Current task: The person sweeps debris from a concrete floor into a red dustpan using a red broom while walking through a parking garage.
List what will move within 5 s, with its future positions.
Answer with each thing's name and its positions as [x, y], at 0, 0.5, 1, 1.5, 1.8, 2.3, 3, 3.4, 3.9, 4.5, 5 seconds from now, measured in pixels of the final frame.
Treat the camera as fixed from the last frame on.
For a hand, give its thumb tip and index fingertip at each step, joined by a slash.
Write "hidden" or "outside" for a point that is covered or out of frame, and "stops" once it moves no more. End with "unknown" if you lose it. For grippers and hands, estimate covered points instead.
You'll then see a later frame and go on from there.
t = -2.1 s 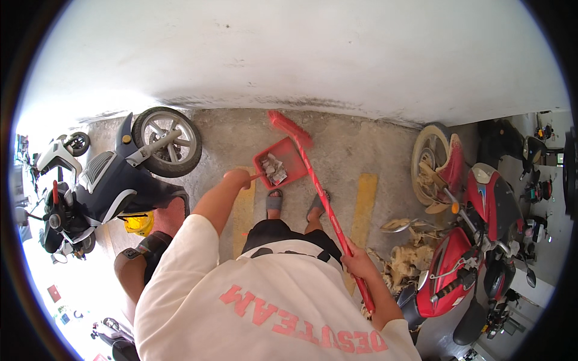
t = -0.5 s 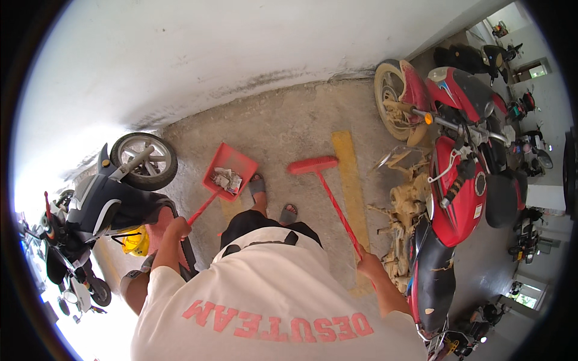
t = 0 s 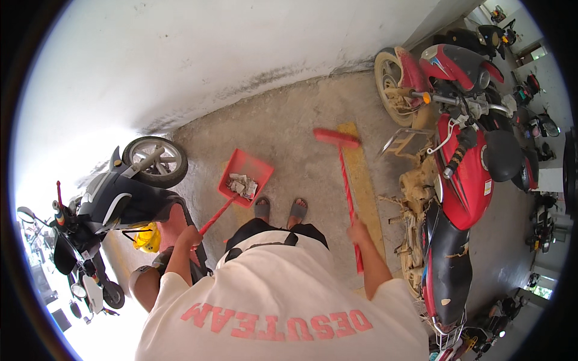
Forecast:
red broom: [346, 179] [303, 181] [313, 193] [347, 185] [341, 196] [322, 214] [284, 196] [301, 202] [297, 188] [315, 209] [260, 192]
red long-handled dustpan: [244, 180] [229, 189] [227, 187] [254, 179] [262, 168] [260, 156] [264, 164] [263, 162] [261, 163] [251, 160] [237, 156]
left hand: [199, 238]/[198, 241] [191, 251]/[192, 255] [190, 245]/[190, 248] [198, 224]/[196, 228] [199, 202]/[198, 202] [204, 172]/[206, 169] [231, 166]/[235, 163] [232, 166]/[242, 165] [227, 167]/[230, 165] [210, 154]/[213, 154] [202, 158]/[206, 157]
right hand: [353, 229]/[357, 212] [337, 239]/[334, 219] [361, 242]/[355, 227] [368, 246]/[370, 234] [337, 245]/[343, 232] [306, 271]/[318, 262] [273, 266]/[284, 251] [279, 260]/[294, 246] [281, 253]/[295, 236] [292, 273]/[308, 262] [264, 261]/[271, 248]

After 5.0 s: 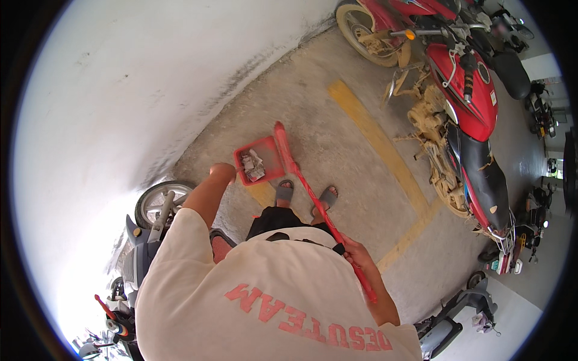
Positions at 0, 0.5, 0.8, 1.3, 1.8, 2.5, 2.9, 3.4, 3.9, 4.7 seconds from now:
red broom: [305, 185] [305, 170] [285, 164] [287, 165] [344, 148] [359, 137] [358, 141] [301, 195] [377, 191] [373, 196]
red long-handled dustpan: [259, 162] [255, 162] [255, 163] [253, 161] [254, 159] [257, 195] [301, 228] [339, 248] [352, 261] [367, 259]
left hand: [225, 181]/[228, 178] [226, 185]/[226, 179] [222, 184]/[223, 181] [220, 183]/[221, 178] [214, 202]/[213, 197] [302, 280]/[303, 288] [357, 283]/[357, 290] [395, 283]/[393, 286] [408, 278]/[412, 281] [421, 273]/[424, 276]
right hand: [344, 248]/[341, 232] [329, 224]/[328, 207] [338, 235]/[334, 214] [340, 234]/[335, 214] [365, 207]/[369, 187] [386, 170]/[381, 160] [381, 159]/[378, 158] [359, 184]/[346, 175] [443, 176]/[434, 170] [426, 171]/[414, 170]

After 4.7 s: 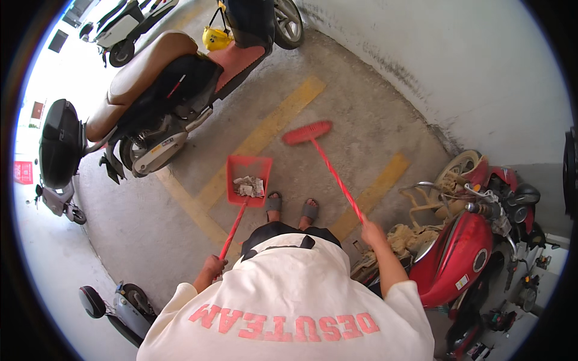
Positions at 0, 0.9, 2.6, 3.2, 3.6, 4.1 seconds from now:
red broom: [331, 168] [336, 193] [288, 191] [282, 187] [327, 190] [277, 178]
red long-handled dustpan: [248, 181] [238, 189] [262, 172] [259, 172] [249, 174] [244, 175]
left hand: [226, 261]/[221, 267] [212, 262]/[209, 265] [239, 187]/[242, 181] [238, 189]/[247, 181] [219, 191]/[230, 184] [221, 194]/[222, 191]
right hand: [366, 228]/[364, 214] [392, 246]/[388, 233] [328, 279]/[332, 259] [324, 266]/[326, 246] [336, 273]/[347, 254] [323, 266]/[327, 246]

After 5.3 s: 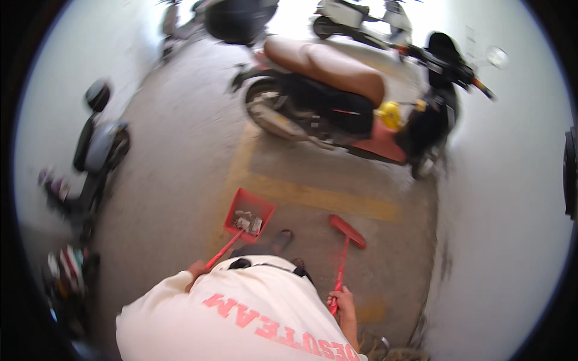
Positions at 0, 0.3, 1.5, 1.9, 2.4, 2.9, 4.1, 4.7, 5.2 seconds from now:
red broom: [344, 256] [336, 250] [212, 148] [211, 125] [211, 102] [202, 93] [210, 70] [223, 60] [233, 53]
red long-handled dustpan: [248, 217] [209, 232] [173, 202] [167, 190] [161, 143] [155, 111] [198, 51] [212, 46] [227, 35]
left hand: [210, 272]/[206, 270] [216, 283]/[212, 284] [189, 243]/[189, 248] [184, 221]/[185, 228] [166, 173]/[167, 179] [148, 140]/[147, 144] [175, 69]/[172, 71] [185, 57]/[183, 59] [199, 43]/[197, 45]
right hand: [332, 292]/[335, 286] [332, 280]/[332, 280] [241, 167]/[246, 167] [235, 139]/[239, 140] [222, 118]/[222, 120] [199, 107]/[203, 111] [200, 74]/[200, 76] [214, 61]/[213, 67] [226, 54]/[226, 56]

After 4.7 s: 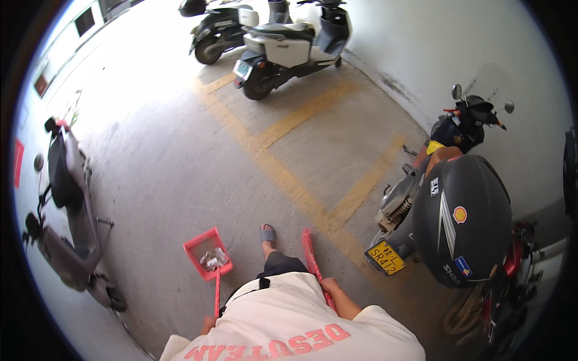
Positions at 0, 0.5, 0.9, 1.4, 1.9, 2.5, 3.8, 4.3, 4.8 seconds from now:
red broom: [312, 264] [310, 243] [295, 233] [269, 190] [214, 133] [221, 98] [121, 67] [105, 81] [83, 109]
red long-handled dustpan: [209, 254] [199, 215] [189, 173] [165, 164] [144, 171] [124, 138] [100, 124] [98, 132] [95, 131]
left hand: [220, 315]/[216, 317] [200, 278]/[195, 281] [192, 240]/[189, 245] [162, 220]/[162, 223] [155, 206]/[154, 215] [137, 159]/[139, 168] [109, 126]/[111, 129] [111, 122]/[113, 124] [106, 116]/[109, 118]
right hand: [317, 281]/[322, 284] [312, 256]/[312, 258] [302, 235]/[301, 238] [262, 186]/[262, 189] [221, 135]/[221, 137] [209, 110]/[210, 113] [128, 60]/[128, 61] [120, 62]/[121, 63] [97, 87]/[94, 91]

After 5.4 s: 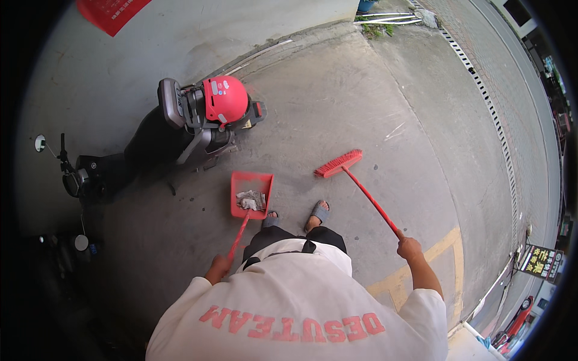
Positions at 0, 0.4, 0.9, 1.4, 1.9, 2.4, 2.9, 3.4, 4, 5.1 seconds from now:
red broom: [363, 190] [398, 211] [403, 213] [395, 217] [370, 196] [408, 185] [380, 202] [376, 198] [385, 206] [392, 278]
red long-handled dustpan: [251, 195] [300, 167] [336, 157] [346, 163] [350, 165] [352, 166] [352, 169] [349, 170] [346, 173] [422, 180]
left hand: [232, 259]/[228, 266] [250, 225]/[243, 232] [276, 174]/[272, 174] [306, 159]/[306, 158] [320, 166]/[335, 164] [321, 168]/[338, 165] [321, 168]/[323, 166] [320, 167]/[320, 164] [306, 164]/[304, 163] [368, 168]/[367, 167]
right hand: [403, 244]/[400, 231] [412, 271]/[414, 260] [386, 250]/[392, 242] [367, 268]/[376, 261] [346, 258]/[356, 249] [385, 228]/[394, 220] [347, 267]/[359, 257] [358, 257]/[362, 247] [359, 258]/[366, 250] [374, 278]/[372, 278]

